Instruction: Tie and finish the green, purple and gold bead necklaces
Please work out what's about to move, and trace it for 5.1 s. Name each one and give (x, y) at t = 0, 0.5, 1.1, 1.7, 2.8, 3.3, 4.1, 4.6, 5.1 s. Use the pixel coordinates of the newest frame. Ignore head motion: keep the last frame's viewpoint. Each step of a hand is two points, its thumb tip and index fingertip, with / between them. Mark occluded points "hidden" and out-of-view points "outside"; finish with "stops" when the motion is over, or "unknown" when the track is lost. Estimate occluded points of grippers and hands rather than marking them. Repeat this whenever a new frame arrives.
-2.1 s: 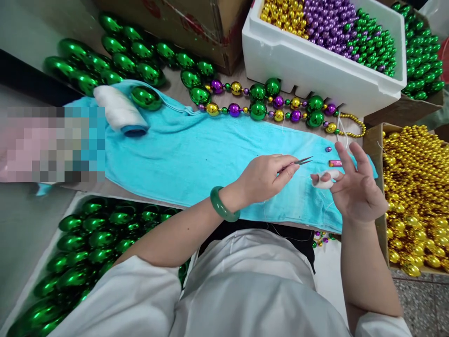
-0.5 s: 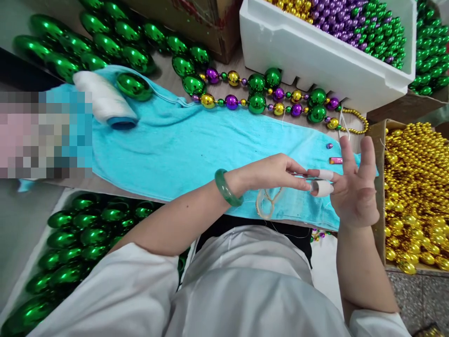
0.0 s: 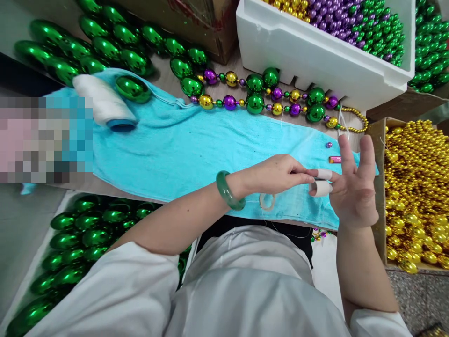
thread snips with cord loop: (303, 174) (310, 175) (297, 172) (311, 179) (304, 173) (290, 172) (292, 166) (274, 162) (195, 144)
white tape roll: (319, 188) (323, 191) (330, 181) (322, 192) (315, 184) (315, 183) (345, 206) (345, 186) hidden
left hand: (313, 180)/(309, 188) (311, 178)/(305, 184) (305, 177)/(304, 163) (314, 183)/(321, 179) (314, 180)/(311, 172) (290, 179)/(286, 170) (293, 171)/(286, 169) (275, 167)/(267, 164) (208, 147)/(205, 146)
right hand: (368, 186)/(367, 137) (378, 183)/(371, 135) (361, 172)/(336, 161) (366, 171)/(330, 157) (358, 168)/(322, 155) (322, 181)/(316, 168) (354, 204)/(352, 197) (394, 174)/(355, 171) (310, 161)/(293, 165)

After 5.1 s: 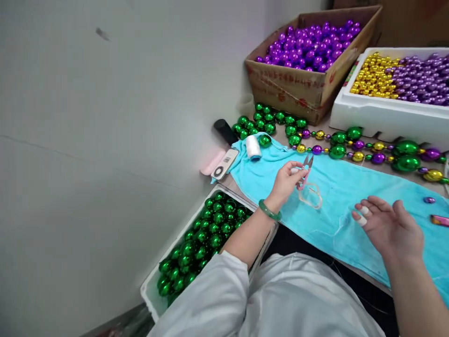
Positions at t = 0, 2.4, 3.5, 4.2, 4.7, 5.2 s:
thread snips with cord loop: (306, 170) hidden hidden outside stops
white tape roll: hidden (402, 176) hidden (268, 149) hidden hidden
left hand: (316, 173)/(309, 172) (336, 164)/(362, 174) unknown
right hand: (403, 201)/(380, 201) outside/(448, 235) (370, 172)/(341, 176) (350, 222)/(359, 192) (411, 227)/(411, 220) (418, 231)/(395, 222)

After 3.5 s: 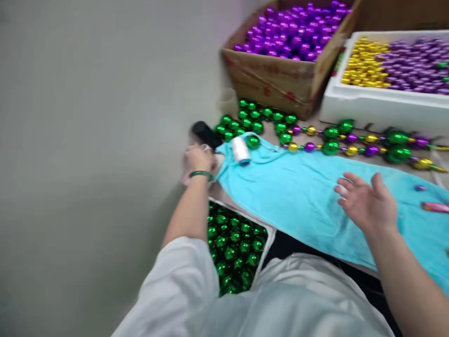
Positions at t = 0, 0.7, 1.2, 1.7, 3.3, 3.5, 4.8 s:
right hand: (376, 176)/(343, 180) (363, 236)/(367, 199) (420, 230)/(418, 221) (438, 242)/(406, 228) (442, 218)/(434, 217) outside outside

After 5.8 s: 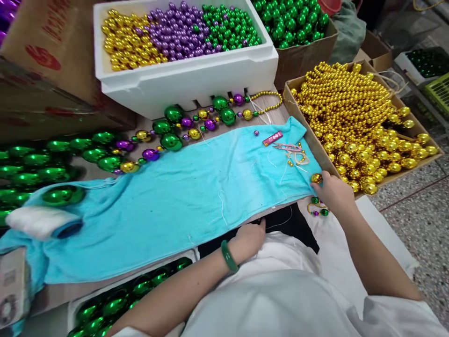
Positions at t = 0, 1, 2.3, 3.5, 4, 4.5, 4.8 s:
left hand: (256, 236)/(263, 220) (273, 233)/(275, 228) (204, 198)/(208, 197) (157, 175)/(162, 170) unknown
right hand: (313, 183)/(322, 180) (325, 156)/(326, 155) (282, 154)/(280, 153) (349, 102)/(354, 100) (298, 89)/(293, 62) (308, 131)/(306, 131) (306, 152)/(307, 153)

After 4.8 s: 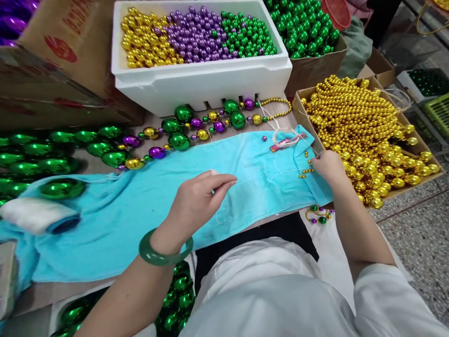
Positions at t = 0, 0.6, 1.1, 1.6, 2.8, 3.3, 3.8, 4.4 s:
short strand of small gold beads on thread: (308, 169) (311, 167) (304, 163) (304, 163) (304, 163) (305, 162) (305, 158) hidden
left hand: (232, 185)/(236, 182) (234, 187)/(239, 186) (233, 189)/(239, 188) (242, 189)/(247, 190) (238, 193)/(241, 193) (237, 193)/(239, 192) (235, 195)/(239, 193) (230, 181)/(236, 174)
right hand: (313, 161)/(314, 162) (319, 157)/(320, 160) (311, 149)/(310, 151) (310, 130)/(315, 128) (314, 129)/(314, 131) unknown

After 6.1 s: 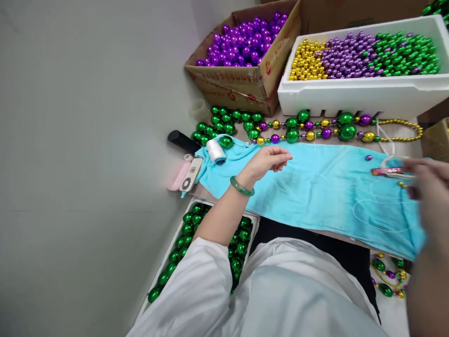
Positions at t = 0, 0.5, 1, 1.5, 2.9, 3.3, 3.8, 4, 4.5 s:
thread snips with cord loop: (396, 170) (396, 170) (396, 170) (396, 170) (355, 197) (367, 184) (388, 187) (371, 185) (379, 199)
left hand: (293, 157)/(289, 161) (313, 177)/(309, 181) (329, 169)/(327, 176) (344, 170)/(343, 173) (337, 152)/(349, 172) (352, 176)/(351, 179) (345, 175)/(342, 177) (349, 179)/(347, 182) (355, 180)/(352, 183)
right hand: (395, 166)/(386, 162) (334, 178)/(330, 177) (351, 178)/(346, 181) (350, 191)/(345, 191) (339, 193)/(341, 189) (348, 182)/(347, 186) (371, 180)/(366, 185) (358, 183)/(353, 181) (384, 196)/(365, 196)

